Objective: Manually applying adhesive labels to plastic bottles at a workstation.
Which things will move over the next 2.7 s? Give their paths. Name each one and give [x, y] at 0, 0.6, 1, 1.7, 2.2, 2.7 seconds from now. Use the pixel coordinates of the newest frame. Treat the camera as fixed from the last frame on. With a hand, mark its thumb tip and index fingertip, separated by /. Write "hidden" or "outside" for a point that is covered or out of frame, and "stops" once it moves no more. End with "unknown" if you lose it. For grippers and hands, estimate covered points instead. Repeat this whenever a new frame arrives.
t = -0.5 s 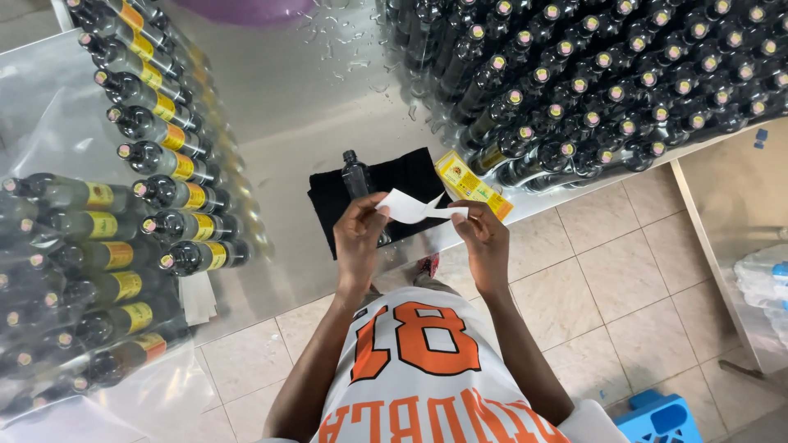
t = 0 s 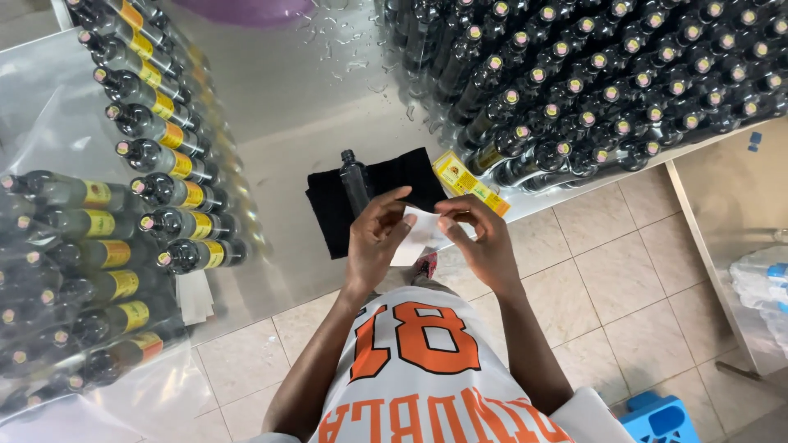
yellow adhesive label with white back: [421, 230] [432, 198] [409, 219] [335, 234] [352, 211] [355, 215]
white label backing paper: [417, 234] [412, 234] [379, 240] [276, 282] [187, 297] [190, 282]
left hand: [412, 218]/[406, 188] [411, 239]/[411, 213] [371, 232]/[377, 224] [237, 313]/[239, 305] [183, 331]/[186, 328] [183, 309]/[187, 308]
right hand: [438, 219]/[437, 208] [419, 225]/[418, 218] [386, 237]/[383, 230] [375, 215]/[375, 210] stops

